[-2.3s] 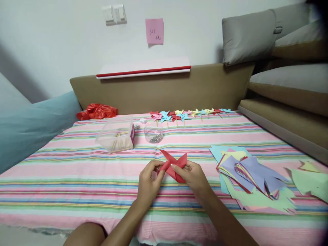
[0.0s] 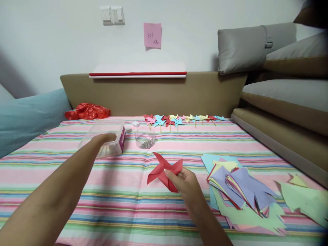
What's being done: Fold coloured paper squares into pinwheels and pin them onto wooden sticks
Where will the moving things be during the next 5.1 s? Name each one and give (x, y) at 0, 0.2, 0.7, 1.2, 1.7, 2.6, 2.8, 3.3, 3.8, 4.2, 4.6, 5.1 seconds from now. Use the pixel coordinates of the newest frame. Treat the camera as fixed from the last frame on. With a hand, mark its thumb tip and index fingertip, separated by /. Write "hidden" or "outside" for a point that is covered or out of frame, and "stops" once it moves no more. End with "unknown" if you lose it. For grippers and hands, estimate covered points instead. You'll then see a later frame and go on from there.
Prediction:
red paper pinwheel: (166, 171) (166, 171) (177, 166) (160, 190) (161, 190) (159, 192) (160, 191) (160, 191) (158, 197) (157, 198) (157, 197) (157, 195)
wooden stick: hidden hidden (143, 158) (152, 177) (159, 180) (161, 181) (162, 180) (162, 182) (158, 185) stops
right hand: (164, 172)/(167, 174) (165, 170)/(167, 173) (177, 165)/(186, 175) (163, 184)/(160, 187) (166, 186)/(160, 185) (163, 187)/(159, 185) (164, 185)/(160, 184) (163, 185)/(159, 184) (163, 188)/(159, 187) stops

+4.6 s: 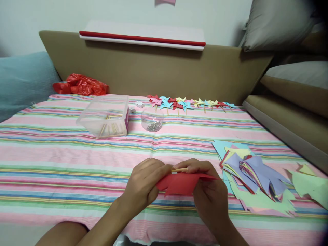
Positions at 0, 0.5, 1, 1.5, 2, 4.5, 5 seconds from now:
red paper pinwheel: (182, 182) (181, 179) (152, 137) (152, 142) (199, 102) (190, 111) (190, 111)
wooden stick: (179, 170) (178, 170) (156, 159) (160, 161) (204, 120) hidden hidden
light green pinwheel paper: (311, 185) (311, 185) (311, 185) (311, 185) (311, 185) (311, 185) outside
left hand: (164, 178)/(175, 171) (162, 176)/(174, 171) (159, 150)/(164, 156) (164, 153)/(169, 158) (176, 173)/(180, 175) (179, 175)/(181, 178) (182, 176)/(183, 180)
right hand: (188, 172)/(187, 172) (187, 172)/(186, 173) (166, 167)/(162, 177) (158, 171)/(161, 182) (198, 120)/(197, 126) outside outside

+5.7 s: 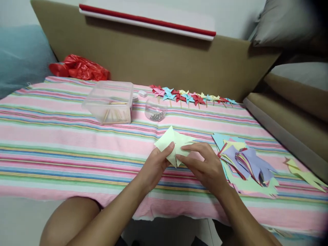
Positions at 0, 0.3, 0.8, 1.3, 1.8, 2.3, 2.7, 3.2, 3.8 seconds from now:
light green pinwheel paper: (174, 145) (175, 145) (178, 141) (178, 144) (186, 149) (187, 155) (189, 146) (184, 147) (184, 148)
left hand: (174, 142)/(181, 141) (176, 148)/(181, 144) (180, 150)/(185, 153) (183, 152)/(182, 153) (184, 157)/(181, 151) (184, 163)/(181, 158) (188, 160)/(179, 148) (186, 155)/(183, 153) (185, 154)/(183, 155)
right hand: (187, 158)/(177, 158) (187, 159)/(182, 160) (185, 156)/(187, 150) (185, 154)/(186, 155) (198, 146)/(186, 147) (188, 155)/(183, 151) (189, 148)/(187, 145) (185, 152)/(184, 145) (185, 153)/(182, 144)

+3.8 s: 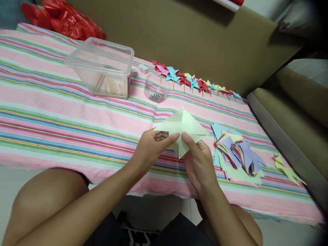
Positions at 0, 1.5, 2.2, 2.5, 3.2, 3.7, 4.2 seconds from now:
light green pinwheel paper: (182, 131) (174, 126) (177, 128) (175, 127) (182, 141) (192, 130) (180, 132)
left hand: (184, 134)/(181, 137) (176, 129)/(173, 139) (181, 132)/(178, 131) (179, 131)/(171, 143) (179, 144)/(167, 153) (185, 140)/(179, 131) (180, 133)/(176, 138)
right hand: (184, 133)/(182, 126) (181, 136)/(180, 137) (181, 134)/(181, 138) (183, 134)/(192, 129) (181, 145)/(176, 140) (194, 129)/(191, 130) (180, 135)/(178, 131)

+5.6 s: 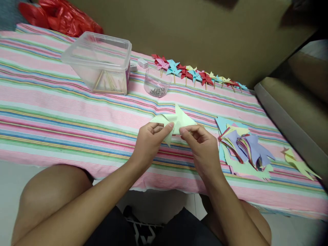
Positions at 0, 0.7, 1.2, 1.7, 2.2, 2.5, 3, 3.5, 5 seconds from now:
light green pinwheel paper: (174, 123) (174, 123) (183, 127) (186, 106) (177, 114) (165, 109) (168, 111) (173, 115) (170, 115)
left hand: (176, 123)/(167, 134) (179, 125)/(164, 137) (181, 127)/(164, 138) (180, 114)/(174, 110) (179, 115)/(174, 126) (165, 104)/(165, 113) (170, 110)/(164, 122) (177, 115)/(162, 128) (171, 113)/(165, 124)
right hand: (182, 130)/(182, 131) (179, 129)/(184, 129) (183, 129)/(178, 125) (188, 107)/(183, 110) (179, 116)/(175, 118) (185, 119)/(202, 109) (179, 123)/(178, 125) (179, 122)/(178, 125) (172, 127)/(173, 124)

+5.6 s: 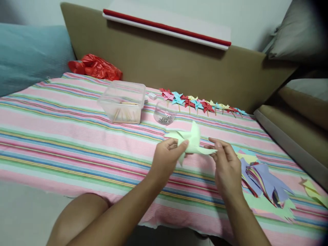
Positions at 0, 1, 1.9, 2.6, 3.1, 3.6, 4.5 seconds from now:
light green pinwheel paper: (190, 142) (161, 138) (165, 125) (175, 134) (182, 140) (188, 142) (190, 143)
small metal pin: hidden hidden hidden hidden (195, 145) (188, 149) (190, 148)
left hand: (193, 140)/(184, 152) (159, 133)/(159, 147) (165, 122)/(164, 134) (178, 133)/(174, 139) (182, 140)/(176, 149) (190, 145)/(180, 154) (194, 147)/(185, 155)
right hand: (217, 144)/(210, 140) (164, 117)/(165, 115) (194, 141)/(193, 140) (193, 154)/(196, 144) (198, 149)/(196, 148) (190, 150)/(188, 152) (192, 150)/(190, 150)

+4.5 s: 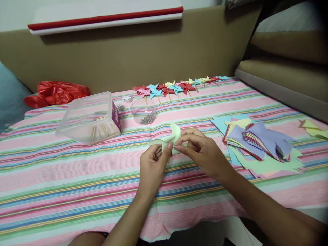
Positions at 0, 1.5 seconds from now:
light green pinwheel paper: (172, 139) (181, 134)
small metal pin: (174, 145) (183, 136)
left hand: (175, 143)/(170, 155) (162, 141)/(163, 137)
right hand: (176, 146)/(176, 147) (185, 136)/(198, 135)

